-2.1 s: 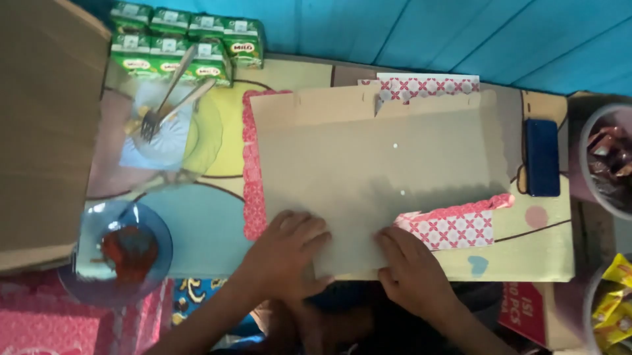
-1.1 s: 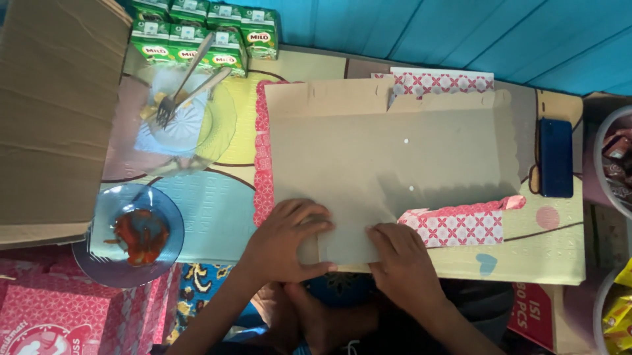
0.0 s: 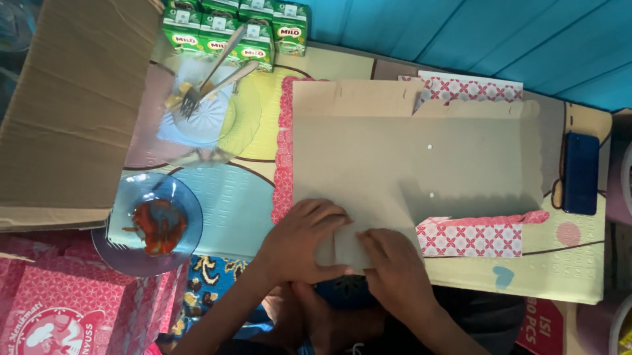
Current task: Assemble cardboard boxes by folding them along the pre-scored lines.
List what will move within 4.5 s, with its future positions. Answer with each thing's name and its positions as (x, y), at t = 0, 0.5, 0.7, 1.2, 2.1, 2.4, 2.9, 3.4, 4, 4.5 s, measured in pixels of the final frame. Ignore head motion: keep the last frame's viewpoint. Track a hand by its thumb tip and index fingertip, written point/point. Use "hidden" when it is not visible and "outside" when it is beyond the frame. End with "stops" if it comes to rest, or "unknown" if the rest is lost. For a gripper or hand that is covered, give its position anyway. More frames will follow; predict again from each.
right hand: (374, 264)/(359, 234) (354, 264)/(349, 235) (357, 264)/(344, 236) (348, 261)/(338, 238) (359, 264)/(347, 238) (368, 266)/(351, 238) (384, 267)/(364, 237) (395, 266)/(376, 238) (406, 265)/(390, 239) (407, 263)/(401, 233)

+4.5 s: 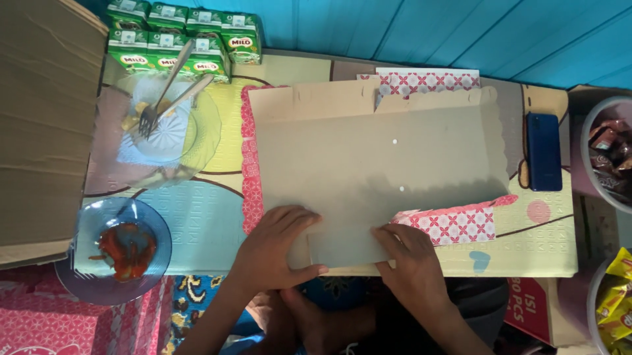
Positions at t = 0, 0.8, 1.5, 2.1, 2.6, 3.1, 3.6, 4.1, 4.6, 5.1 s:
left hand: (327, 268)/(320, 220) (326, 267)/(320, 220) (323, 266)/(317, 219) (323, 267)/(319, 218) (323, 266)/(318, 218) (331, 274)/(325, 223) (369, 232)/(388, 180) (385, 222)/(383, 157) stops
right hand: (385, 259)/(375, 230) (370, 265)/(348, 237) (348, 261)/(325, 239) (333, 263)/(313, 240) (347, 259)/(328, 240) (370, 257)/(353, 249) (330, 317)/(356, 282) (317, 313)/(345, 272) (316, 295)/(355, 253) (317, 293)/(354, 247)

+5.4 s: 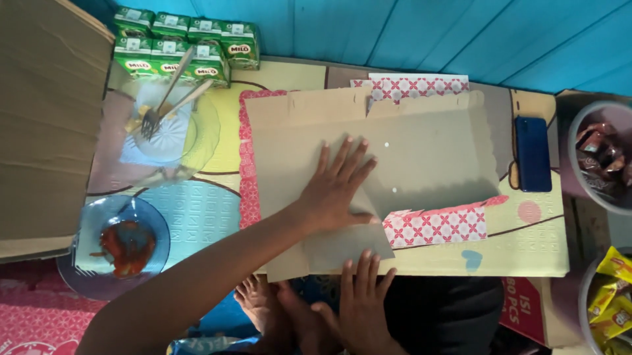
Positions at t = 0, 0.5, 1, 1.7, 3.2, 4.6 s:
left hand: (375, 222)/(375, 158) (374, 224)/(369, 158) (366, 223)/(366, 161) (354, 225)/(361, 165) (342, 225)/(342, 163) (327, 224)/(339, 165)
right hand: (313, 304)/(349, 261) (312, 294)/(351, 250) (310, 284)/(347, 237) (311, 302)/(347, 259) (307, 279)/(343, 234) (302, 273)/(327, 225)

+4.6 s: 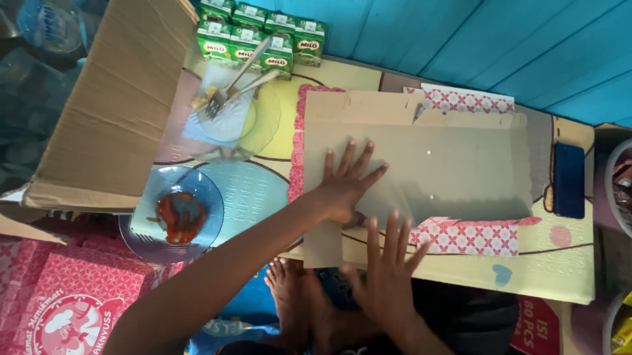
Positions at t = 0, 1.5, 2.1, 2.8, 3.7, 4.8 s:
left hand: (366, 221)/(385, 166) (348, 222)/(385, 167) (343, 215)/(385, 167) (343, 224)/(383, 167) (333, 211)/(381, 170) (336, 220)/(380, 170)
right hand: (341, 265)/(372, 222) (329, 301)/(366, 259) (332, 280)/(370, 241) (334, 281)/(369, 237) (337, 263)/(364, 215) (333, 294)/(363, 252)

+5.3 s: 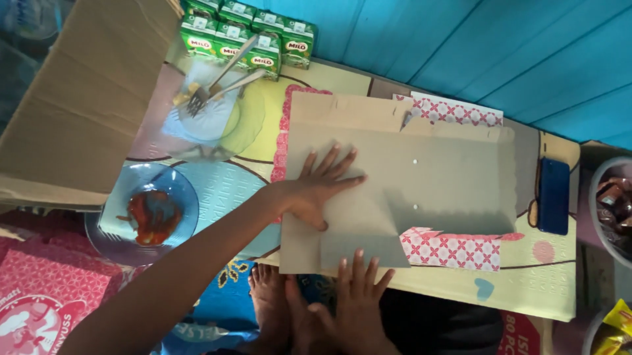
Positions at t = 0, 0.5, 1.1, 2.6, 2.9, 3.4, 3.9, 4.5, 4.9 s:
flat cardboard box blank with pink patterned outside: (393, 182) (394, 184) (394, 184) (414, 200) (404, 191) (406, 193) (409, 202) (414, 204) (415, 203)
left hand: (319, 229)/(365, 177) (318, 229)/(364, 177) (322, 230)/(362, 176) (357, 294)/(381, 268) (360, 272)/(372, 242) (375, 246)/(380, 237) (398, 247)/(391, 252) (410, 253)/(409, 239) (411, 253)/(397, 236)
right hand: (310, 304)/(344, 261) (307, 310)/(342, 261) (328, 284)/(348, 241) (550, 322)/(501, 274) outside/(611, 282) (523, 292)/(501, 297) (433, 270)/(432, 257) (445, 262)/(447, 270) (436, 254)/(449, 272)

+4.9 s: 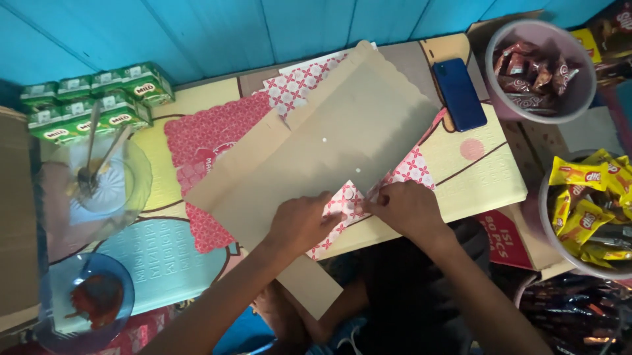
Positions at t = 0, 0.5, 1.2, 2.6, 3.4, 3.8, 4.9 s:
right hand: (361, 205)/(385, 213) (354, 205)/(378, 214) (355, 212)/(376, 217) (343, 229)/(362, 233) (332, 235)/(355, 240) (328, 242)/(352, 241) (314, 260)/(335, 257)

